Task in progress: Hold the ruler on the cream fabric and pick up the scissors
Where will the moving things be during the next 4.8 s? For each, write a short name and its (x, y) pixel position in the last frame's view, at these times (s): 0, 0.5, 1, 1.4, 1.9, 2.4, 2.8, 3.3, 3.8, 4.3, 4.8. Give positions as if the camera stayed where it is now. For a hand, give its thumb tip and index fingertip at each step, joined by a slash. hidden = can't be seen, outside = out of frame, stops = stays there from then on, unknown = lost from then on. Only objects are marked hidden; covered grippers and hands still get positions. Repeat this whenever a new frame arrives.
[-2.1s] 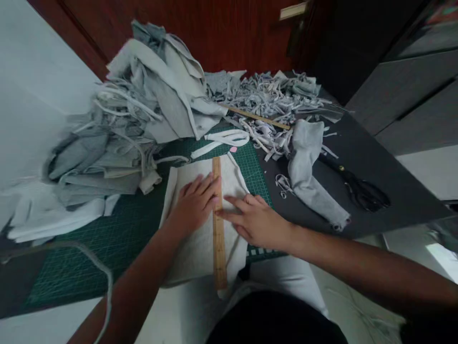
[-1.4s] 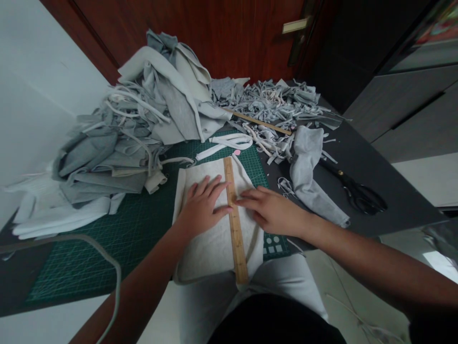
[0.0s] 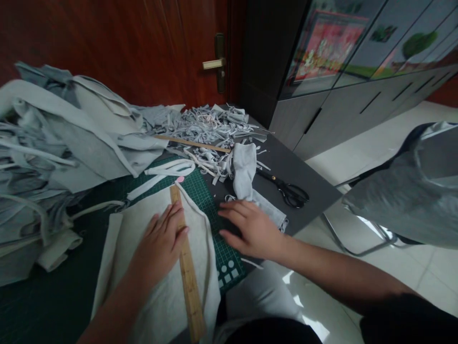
thin wooden ruler: (195, 144) (195, 144) (195, 144) (195, 144) (195, 144) (195, 144) (195, 144) (195, 144) (176, 139) (176, 141) (170, 144)
long grey fabric piece: (247, 182) (250, 178) (243, 165) (243, 165) (243, 165) (243, 165) (243, 165) (220, 178) (220, 178) (220, 183) (220, 183)
right hand: (221, 234)/(218, 216) (249, 203)/(246, 198) (205, 190)/(203, 172) (200, 174)/(194, 172) (195, 173)/(197, 174) (257, 171)/(262, 168) (258, 173)/(258, 169) (211, 166)/(204, 152) (211, 165)/(203, 151) (208, 171)/(197, 161) (196, 161)/(200, 160)

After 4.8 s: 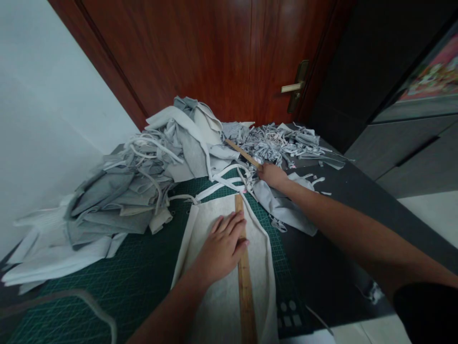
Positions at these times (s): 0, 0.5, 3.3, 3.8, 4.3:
thin wooden ruler: (243, 153) (251, 133) (255, 156) stops
right hand: (259, 172)/(262, 171) (266, 161)/(270, 163) (304, 156)/(301, 153) (290, 159)/(285, 157) (257, 167)/(257, 159)

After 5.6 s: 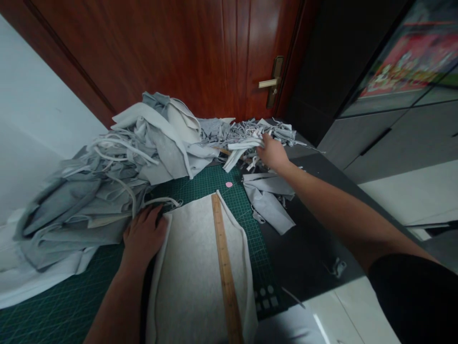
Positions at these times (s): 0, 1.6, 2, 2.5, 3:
black tailor scissors: hidden (338, 216) (342, 220) (393, 245) (319, 296)
looped white fabric strip: (241, 149) (229, 165) stops
left hand: (162, 215)/(161, 206) (224, 269)/(231, 243) (234, 274)/(240, 247) (236, 275)/(240, 248) (237, 276)/(241, 249)
right hand: (258, 149)/(260, 142) (346, 222)/(341, 211) (342, 239)/(348, 228) (410, 264)/(393, 267) outside/(324, 328)

